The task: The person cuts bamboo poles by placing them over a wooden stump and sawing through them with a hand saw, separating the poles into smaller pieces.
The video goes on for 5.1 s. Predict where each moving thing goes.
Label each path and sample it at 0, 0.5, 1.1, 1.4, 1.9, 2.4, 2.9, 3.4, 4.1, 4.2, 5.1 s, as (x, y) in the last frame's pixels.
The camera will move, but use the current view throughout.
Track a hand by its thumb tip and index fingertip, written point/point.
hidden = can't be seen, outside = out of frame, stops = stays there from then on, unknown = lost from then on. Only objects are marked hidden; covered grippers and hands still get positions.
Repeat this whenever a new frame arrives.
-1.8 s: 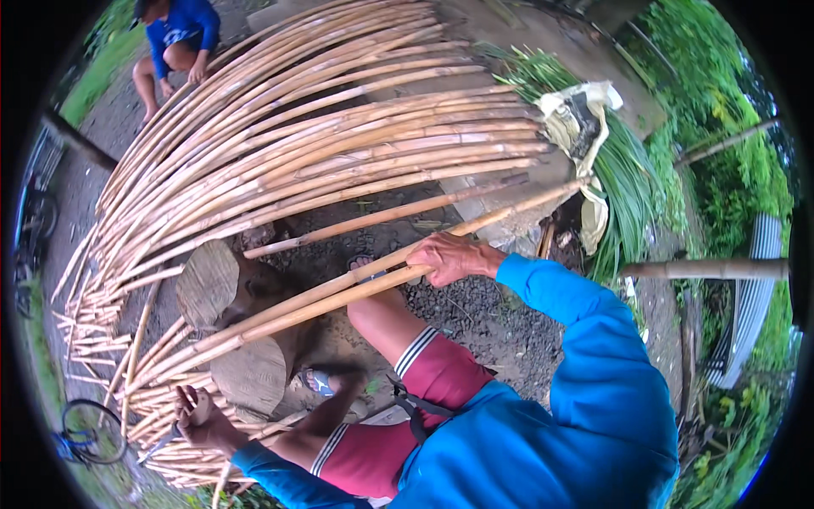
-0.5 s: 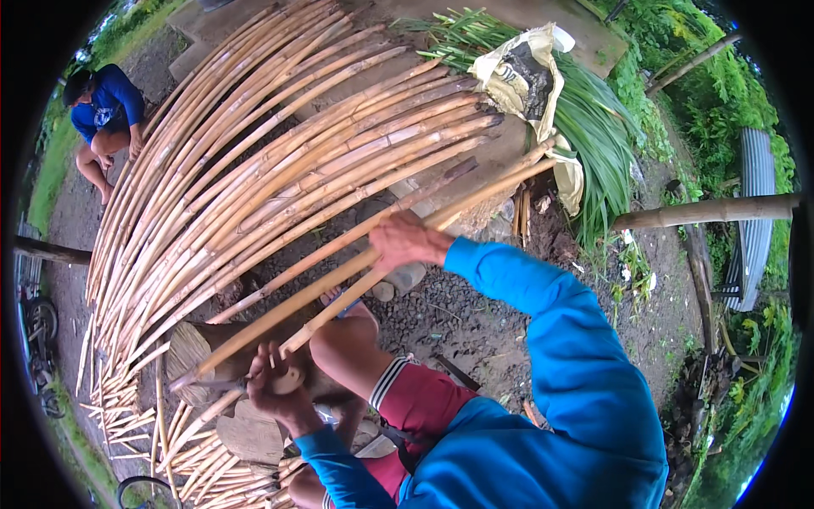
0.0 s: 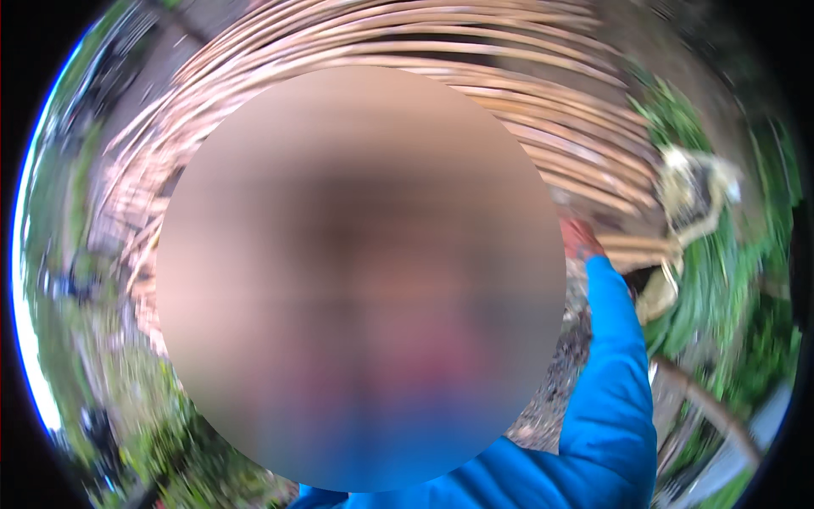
hand saw: (303, 274) (311, 289) (328, 263) (333, 310) (237, 330) (224, 355) (230, 354) (212, 351) (225, 347) (226, 346) (211, 352)
long bamboo pole: (290, 249) (290, 249) (290, 249) (290, 249) (290, 249) (290, 249) (290, 249) (290, 249) (271, 250) (272, 249) (306, 255)
shorter bamboo pole: (604, 242) (530, 235) (530, 236) (536, 230) (465, 126) (254, 206) (171, 275) (205, 271) (214, 259) (215, 258) (209, 267)
left hand: (315, 340)/(321, 338) (334, 332)/(339, 336) (331, 293)/(341, 305) (336, 343)/(340, 349) (246, 346)/(262, 342) (224, 356)/(235, 345) (228, 357)/(240, 346) (221, 357)/(232, 349) (230, 353)/(243, 342) (230, 351)/(243, 341) (220, 356)/(231, 349)
right hand: (556, 244)/(563, 236) (558, 244)/(563, 230) (555, 241)/(566, 234) (558, 238)/(571, 230) (557, 208)/(572, 201) (279, 235)/(295, 226) (223, 277)/(229, 265) (205, 276)/(209, 268) (219, 263)/(223, 251) (219, 263)/(221, 251) (215, 272)/(224, 262)

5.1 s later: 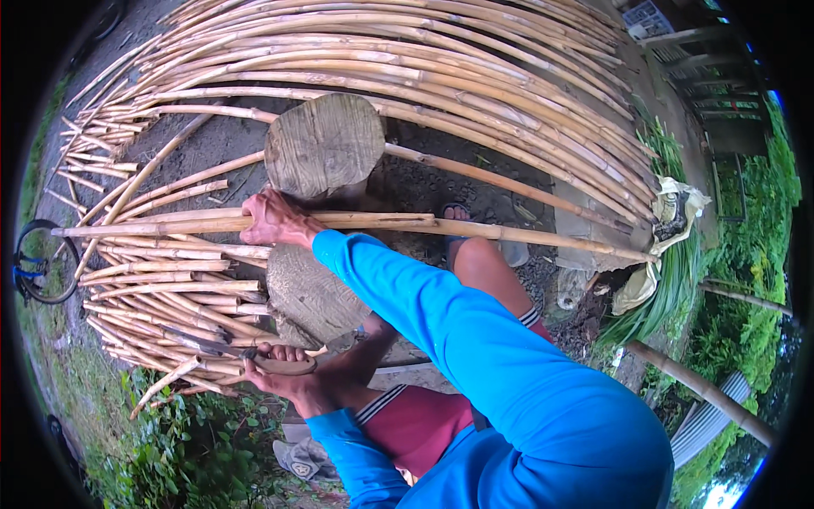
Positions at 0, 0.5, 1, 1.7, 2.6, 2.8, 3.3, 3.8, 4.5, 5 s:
hand saw: (232, 351) (237, 339) (236, 341) (251, 360) (284, 332) (290, 327) (288, 298) (350, 299) (356, 279) (348, 285)
long bamboo pole: (382, 224) (392, 219) (419, 221) stops
shorter bamboo pole: (235, 225) (245, 217) (262, 220) (442, 186) (627, 233) (598, 209) (588, 205) (588, 219) (562, 224) (562, 224)
left hand: (244, 356)/(264, 345) (242, 348)/(263, 340) (240, 345)/(261, 337) (252, 357)/(271, 342) (301, 330)/(300, 327) (311, 327)/(310, 331) (328, 327)/(336, 329) (372, 327)/(375, 326) (379, 323)/(382, 323) (378, 320)/(384, 317)
right hand: (246, 233)/(258, 221) (248, 230)/(257, 213) (281, 238)/(287, 218) (475, 209)/(476, 191) (611, 237)/(615, 227) (623, 232)/(628, 221) (644, 232)/(646, 219) (630, 227)/(633, 220) (591, 213)/(589, 194) (447, 221)/(453, 226)

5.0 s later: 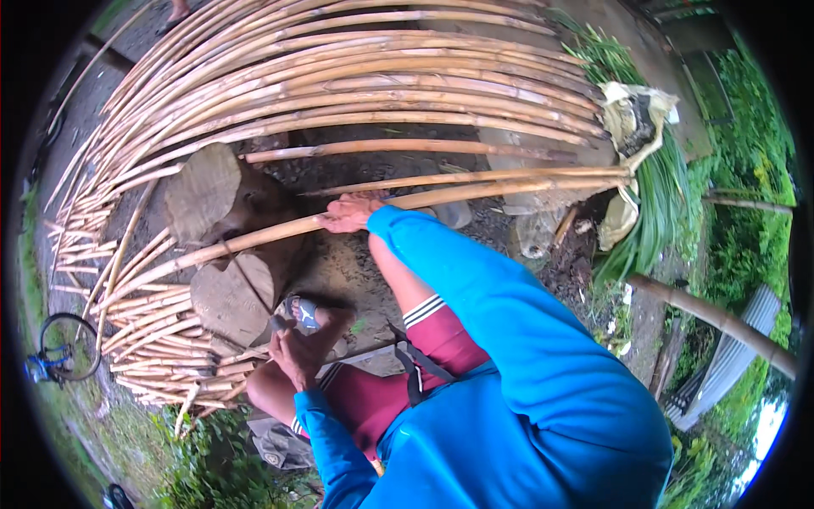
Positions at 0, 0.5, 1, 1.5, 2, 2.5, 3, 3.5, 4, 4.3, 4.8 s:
hand saw: (258, 296) (273, 280) (302, 263) (316, 250) (318, 246) (314, 233) (329, 262) (326, 263) (314, 223) (324, 244) (314, 229)
left hand: (290, 320)/(299, 316) (301, 325)/(304, 318) (317, 314)/(318, 307) (335, 298)/(316, 277) (338, 297)/(319, 275) (333, 275)/(323, 280) (345, 314)/(333, 314) (338, 313)/(328, 310) (331, 288)/(323, 288) (338, 296)/(330, 295) (332, 289)/(322, 276)
right hand: (329, 214)/(348, 214) (312, 221)/(339, 214) (320, 210)/(347, 210) (321, 209)/(346, 210) (320, 210)/(348, 209) (320, 213)/(347, 211) (354, 217)/(358, 204) stops

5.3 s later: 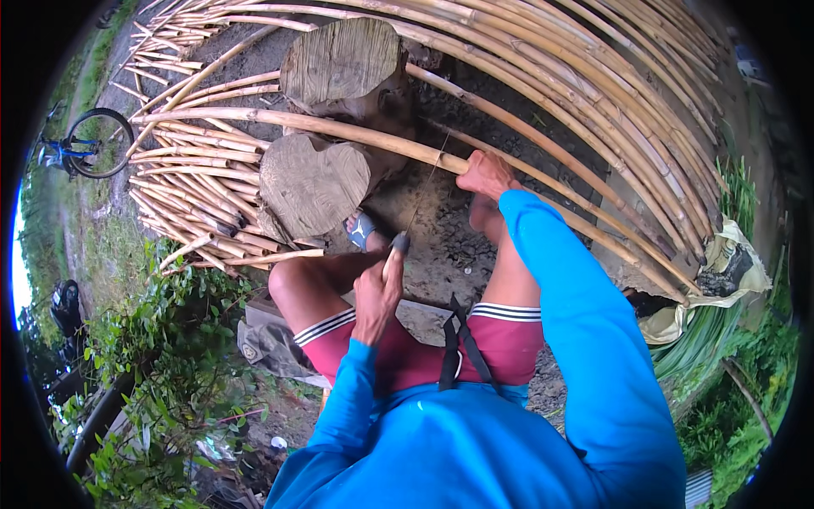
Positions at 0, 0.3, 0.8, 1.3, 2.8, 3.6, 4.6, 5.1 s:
hand saw: (416, 210) (417, 214) (432, 159) (415, 218) (432, 176) (432, 162) (421, 203) (423, 150)
left hand: (399, 246)/(395, 268) (407, 241)/(403, 260) (407, 219)/(407, 215) (400, 251)/(399, 256) (417, 220)/(406, 222) (423, 202)/(410, 218) (411, 245)/(399, 250) (410, 219)/(398, 221)

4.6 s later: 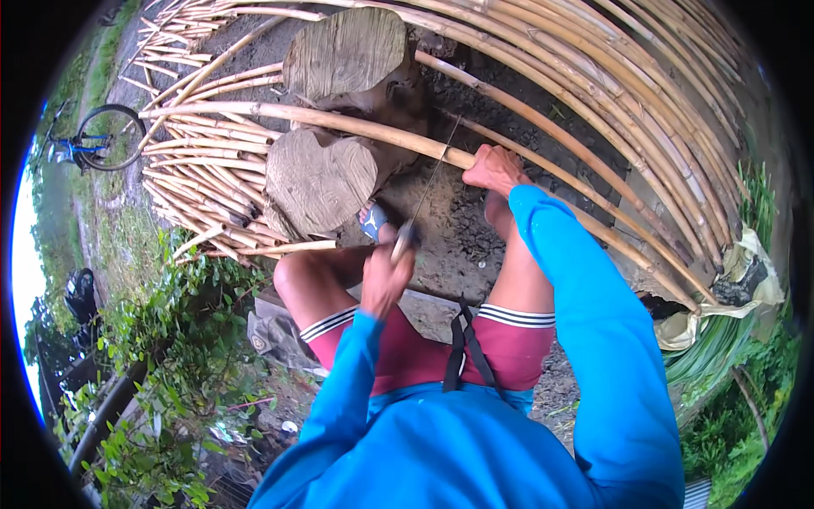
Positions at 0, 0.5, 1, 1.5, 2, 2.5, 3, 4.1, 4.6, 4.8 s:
hand saw: (421, 201) (423, 144) (428, 140) (418, 200) (411, 199) (417, 188) (412, 177) (414, 158) (428, 165) (448, 167)
long bamboo pole: (432, 149) (410, 148) (415, 143) (425, 156) (418, 152) (424, 156) (415, 153) (403, 153) (423, 147) (442, 146)
left hand: (411, 246)/(400, 249) (410, 217)/(399, 218) (419, 191)/(404, 198) (404, 254)/(398, 252) (399, 247)/(392, 242) (401, 246)/(394, 243) (398, 239)/(387, 246) (407, 222)/(398, 225) (416, 220)/(405, 231) (438, 225)/(425, 237)
right hand: (467, 173)/(476, 164) (456, 174)/(465, 164) (472, 180)/(479, 178) (486, 196)/(497, 184) (488, 188)/(498, 179) (490, 197)/(499, 187) (483, 192)/(492, 182) (483, 191)/(494, 184) (495, 188)/(507, 180) (528, 192)/(540, 186)

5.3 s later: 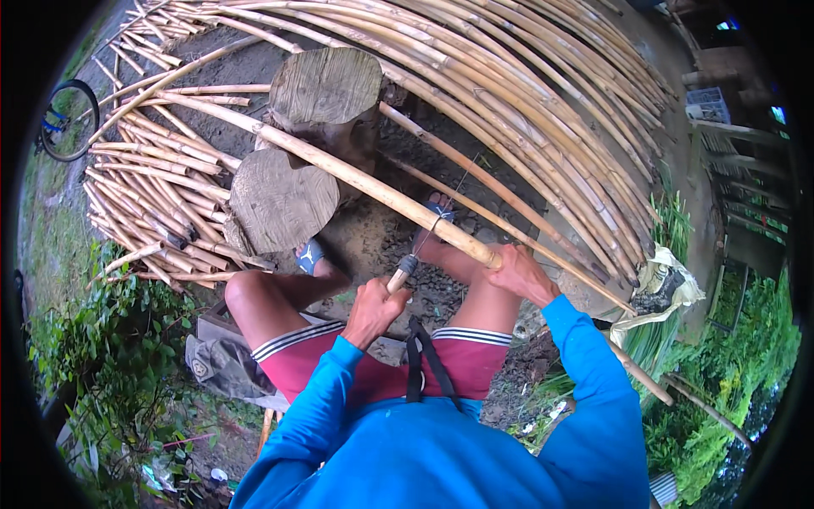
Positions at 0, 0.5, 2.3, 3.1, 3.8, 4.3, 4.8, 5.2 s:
hand saw: (425, 238) (428, 239) (409, 206) (398, 241) (396, 245) (406, 192) (397, 223) (403, 221)
long bamboo pole: (424, 216) (425, 215) (404, 194) (408, 192) (406, 185) (396, 179) (400, 183) (402, 183)
left hand: (406, 294)/(394, 298) (409, 297)/(397, 300) (387, 261)/(375, 263) (388, 294)/(378, 288) (382, 296)/(378, 292) (389, 245)/(378, 252) (388, 279)/(377, 288) (402, 268)/(391, 278)
right hand: (487, 270)/(486, 255) (488, 263)/(496, 254) (459, 229)/(469, 225) (467, 227)/(478, 221) (464, 224)/(476, 218) (455, 223)/(463, 218) (458, 226)/(466, 222) (467, 231)/(469, 225)

